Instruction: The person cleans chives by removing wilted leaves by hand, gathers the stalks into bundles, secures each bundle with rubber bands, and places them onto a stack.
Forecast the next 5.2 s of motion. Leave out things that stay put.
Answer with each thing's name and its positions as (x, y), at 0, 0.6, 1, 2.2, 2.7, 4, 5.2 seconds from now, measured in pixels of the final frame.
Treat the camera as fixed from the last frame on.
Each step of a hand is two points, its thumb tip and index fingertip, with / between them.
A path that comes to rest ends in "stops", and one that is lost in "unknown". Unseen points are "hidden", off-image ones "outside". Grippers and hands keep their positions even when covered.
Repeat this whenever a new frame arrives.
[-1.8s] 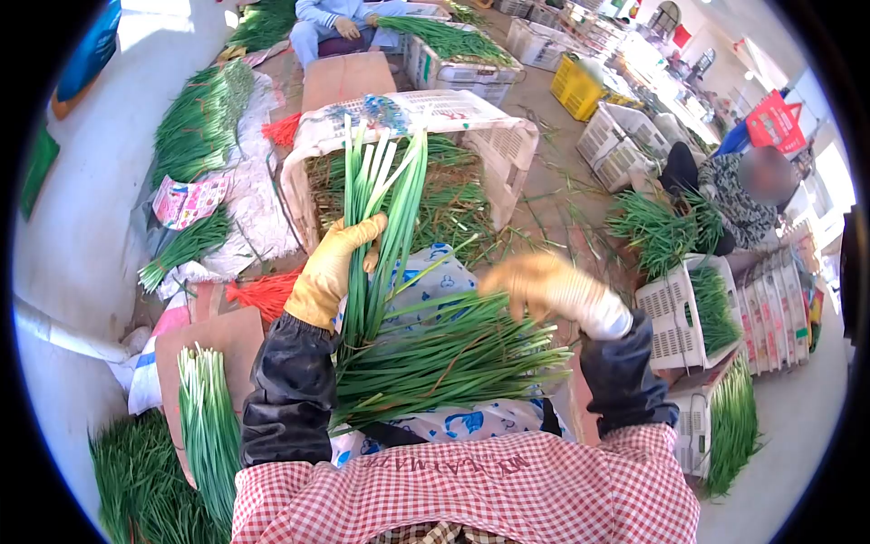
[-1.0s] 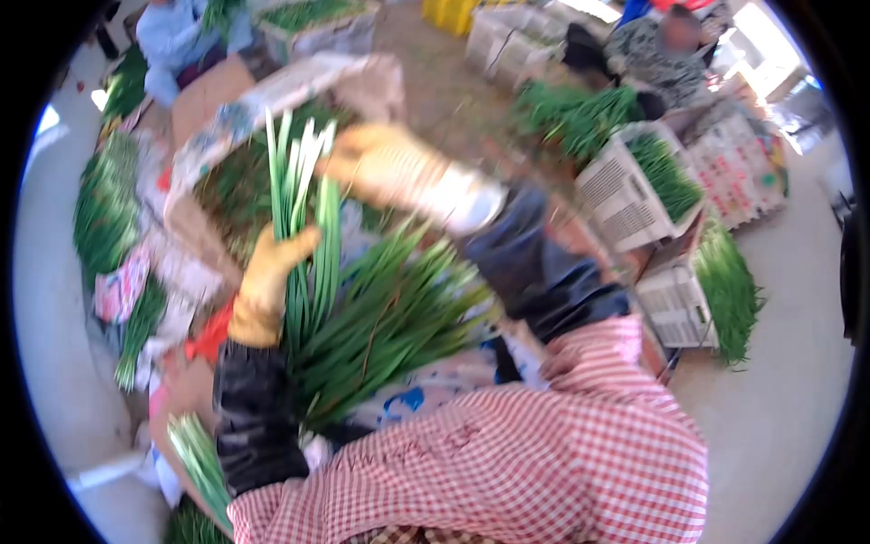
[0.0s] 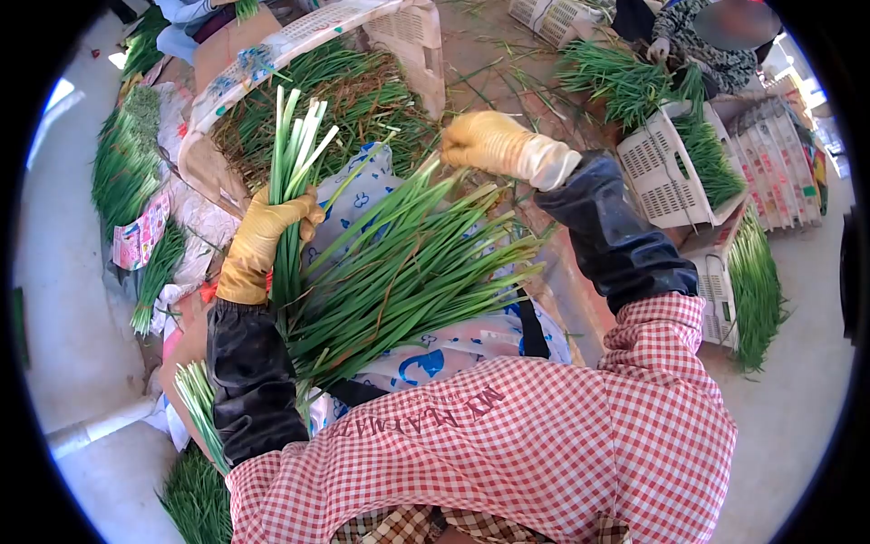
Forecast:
small bunch of chives: (290, 197) (297, 187) (269, 180) (286, 201) (325, 195) (302, 211) (348, 204)
left hand: (310, 199)/(312, 193) (332, 196)/(330, 181) (295, 178)/(293, 168) (310, 175)/(320, 172) (360, 189)/(360, 183) (331, 208)/(338, 189) (372, 204)/(376, 187)
right hand: (450, 161)/(452, 146) (373, 85)/(374, 97) (351, 246)/(361, 240) (428, 134)/(429, 134) (375, 150)/(384, 167) (352, 188)/(357, 202) (399, 123)/(399, 133)

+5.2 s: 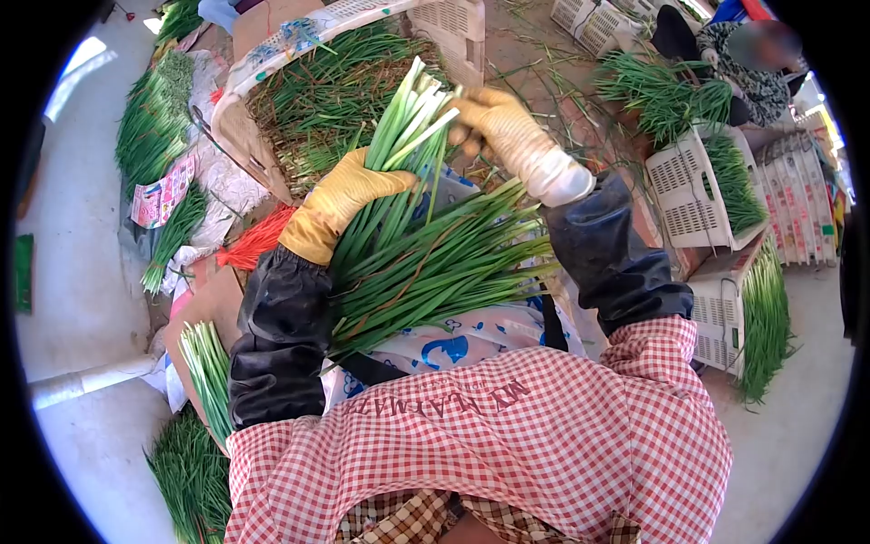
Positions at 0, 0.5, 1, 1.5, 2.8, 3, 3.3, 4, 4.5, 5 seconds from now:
small bunch of chives: (387, 177) (354, 177) (372, 176) (348, 169) (339, 165) (349, 167) (290, 158) (375, 187) (395, 208) (368, 185)
left hand: (412, 178)/(416, 163) (381, 177)/(393, 170) (403, 168)/(414, 149) (374, 162)/(387, 149) (361, 158)/(375, 145) (371, 158)/(388, 147) (310, 128)/(323, 110) (412, 193)/(412, 171) (421, 215)/(421, 210) (400, 182)/(396, 172)
right hand: (447, 103)/(444, 114) (558, 47)/(532, 54) (421, 99)/(411, 100) (500, 145)/(496, 143) (559, 56)/(573, 53) (453, 84)/(455, 87) (411, 92)/(404, 108) (471, 164)/(470, 168) (559, 102)/(565, 99) (459, 135)/(456, 145)

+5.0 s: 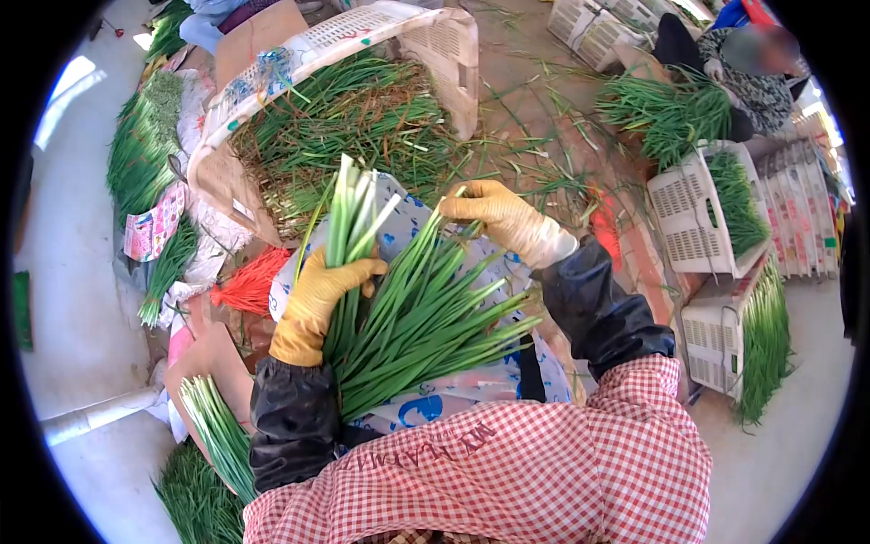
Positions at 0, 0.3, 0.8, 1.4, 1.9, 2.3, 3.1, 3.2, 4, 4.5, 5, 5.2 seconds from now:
small bunch of chives: (347, 265) (363, 235) (334, 238) (294, 309) (288, 326) (297, 326) outside (556, 4) (157, 208) (257, 109) (270, 127) (265, 117)
left hand: (381, 262)/(377, 246) (386, 241)/(376, 224) (357, 231)/(355, 219) (311, 300)/(326, 257) (275, 298)/(310, 273) (283, 270)/(326, 276) (332, 387)/(341, 375) (328, 401)/(333, 375) (178, 210)/(216, 129) (260, 107)/(300, 82) (279, 130)/(309, 100) (277, 133)/(313, 101)
right hand: (444, 202)/(443, 209) (411, 173)/(413, 186) (455, 196)/(459, 210) (311, 229)/(311, 233) (277, 173)/(272, 159) (319, 241)/(242, 254) (564, 65)/(566, 66) (558, 73)/(554, 79) (243, 263)/(261, 287) (344, 98)/(348, 144) (334, 138)/(336, 140) (332, 139)/(340, 127)

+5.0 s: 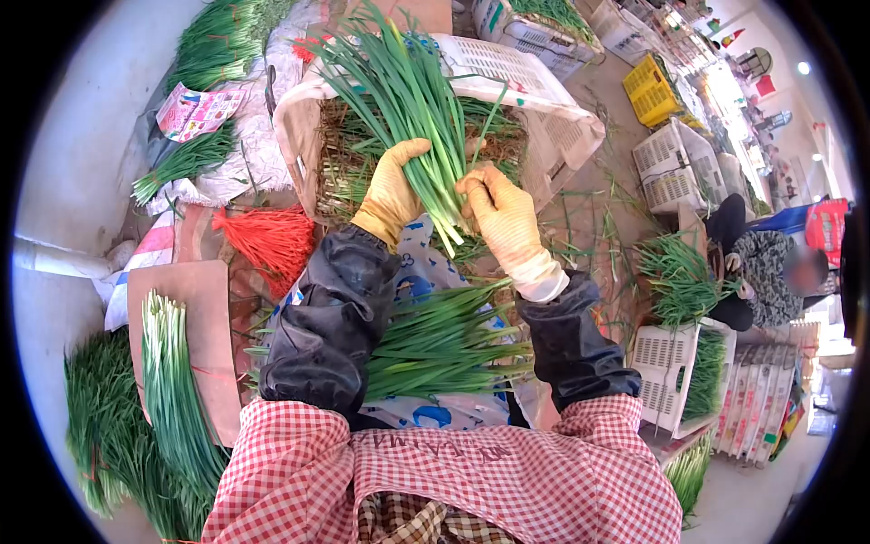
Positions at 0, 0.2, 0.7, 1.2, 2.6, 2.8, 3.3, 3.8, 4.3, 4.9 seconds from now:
small bunch of chives: (415, 129) (416, 116) (403, 113) (495, 83) (146, 391) (161, 429) (301, 398) (311, 368) (312, 380) (322, 405)
left hand: (427, 143)/(461, 129) (424, 145)/(464, 133) (441, 162)/(463, 155) (417, 179)/(416, 138) (75, 316)/(110, 279) (167, 425)/(207, 402) (293, 368)/(330, 349) (314, 339)/(343, 317) (308, 356)/(360, 329) (337, 392)/(382, 349)
right hand: (468, 186)/(466, 187) (465, 185)/(477, 178) (482, 198)/(480, 194) (572, 283)/(579, 265) (297, 165)/(301, 118) unknown

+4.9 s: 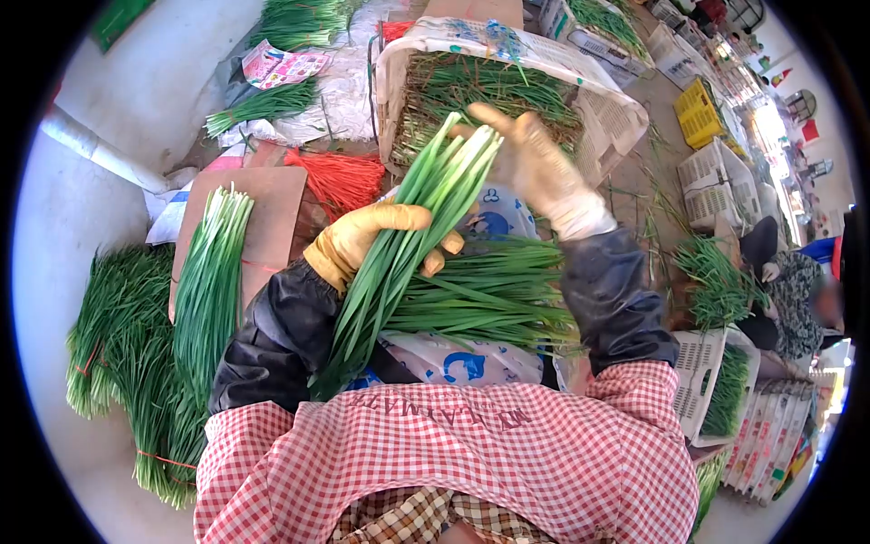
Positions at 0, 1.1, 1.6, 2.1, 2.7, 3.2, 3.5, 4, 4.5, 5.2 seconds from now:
small bunch of chives: (401, 245) (171, 254) (207, 244) hidden hidden hidden hidden hidden hidden hidden
large bundle of cleaned chives: (209, 288) (209, 288) (225, 270) (220, 265) (219, 266) (219, 266) (219, 266) (219, 259) (220, 262) (217, 274)
left hand: (430, 213)/(468, 207) (174, 279)/(161, 255) (213, 247)/(203, 227) (213, 242)/(211, 226) (228, 253)/(195, 225) (234, 251)/(192, 228) (237, 258)/(196, 230) (221, 239)/(200, 238) (220, 239)/(201, 241) (220, 257)/(200, 242)
right hand: (529, 111)/(470, 109) (423, 296)/(415, 269) (284, 241)/(276, 239) (225, 217)/(222, 210) (245, 183)/(245, 172) (278, 266)/(276, 265) (248, 205)/(253, 200) (249, 210)/(255, 197) (243, 206)/(252, 201) (286, 212)/(269, 215)

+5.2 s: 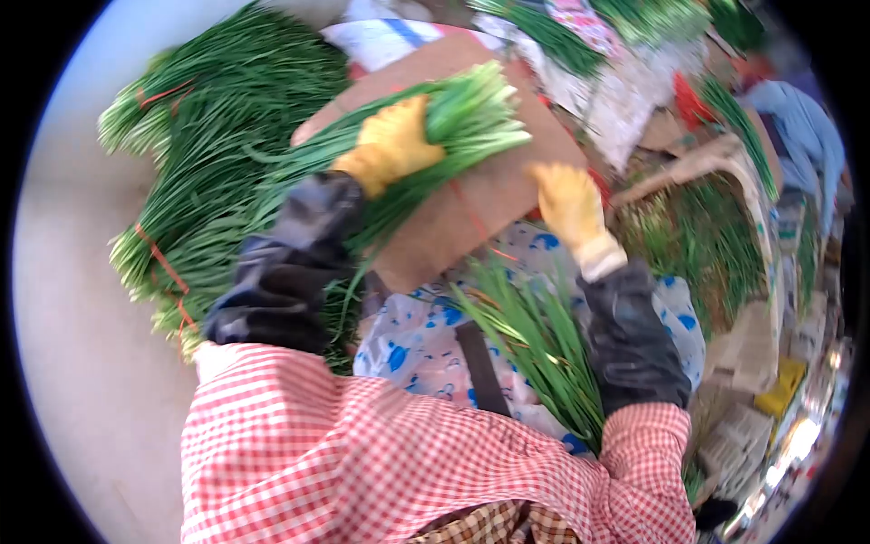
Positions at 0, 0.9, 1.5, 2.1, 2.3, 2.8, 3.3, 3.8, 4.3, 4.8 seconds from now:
large bundle of cleaned chives: (408, 152) (377, 165) (405, 154) (405, 154) (405, 154) (405, 154) (405, 154) (374, 163) (406, 175) (423, 179)
red rubber band: (472, 214) (468, 164) (415, 86) (427, 102) (420, 94) (425, 94) (425, 95) (437, 118) (450, 148) (449, 157)
left hand: (437, 146)/(425, 104) (451, 158)/(421, 110) (419, 149)/(413, 112) (421, 94)/(418, 94) (423, 96)/(421, 99) (424, 99)/(419, 102) (418, 92)/(421, 98) (409, 110)/(405, 105) (404, 114)/(399, 96) (420, 110)/(423, 102)
right hand: (549, 186)/(532, 169) (470, 167)/(474, 163) (416, 92)/(426, 90) (428, 104)/(436, 101) (424, 100)/(433, 95) (424, 95)/(433, 101) (421, 95)/(431, 98) (417, 111)/(407, 84) (458, 178)/(454, 190) (467, 189)/(459, 189)

